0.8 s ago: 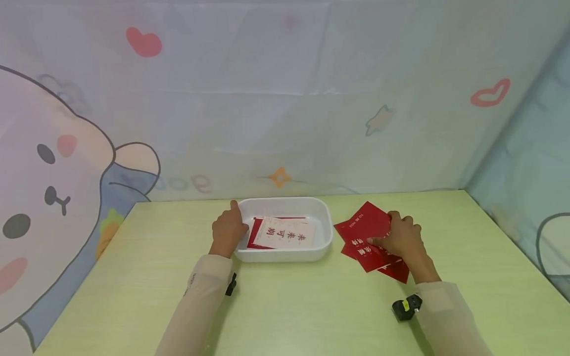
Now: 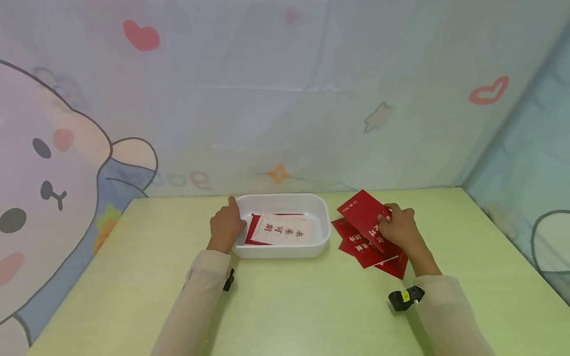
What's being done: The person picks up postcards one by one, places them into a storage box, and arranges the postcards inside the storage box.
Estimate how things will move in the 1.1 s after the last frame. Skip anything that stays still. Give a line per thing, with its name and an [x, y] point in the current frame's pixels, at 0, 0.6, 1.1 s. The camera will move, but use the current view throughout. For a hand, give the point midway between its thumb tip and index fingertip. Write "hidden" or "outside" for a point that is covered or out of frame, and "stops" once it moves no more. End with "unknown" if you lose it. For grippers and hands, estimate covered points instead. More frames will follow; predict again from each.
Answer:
red postcard with white Chinese lettering: [369, 219] [360, 212] [350, 205]
right hand: [383, 210] [377, 203] [367, 196]

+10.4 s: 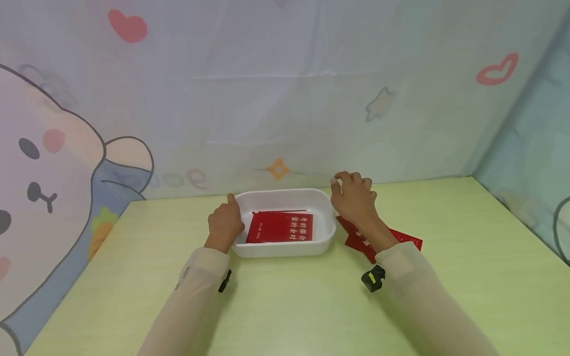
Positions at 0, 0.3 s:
right hand: [338, 179] [351, 180]

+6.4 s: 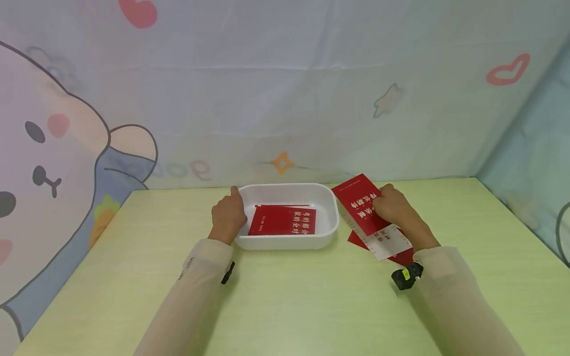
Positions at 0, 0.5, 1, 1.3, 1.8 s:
red postcard with white Chinese lettering: [365, 205] [359, 195] [347, 191] [342, 191] [333, 190]
right hand: [378, 197] [374, 190] [361, 184] [356, 184] [349, 182]

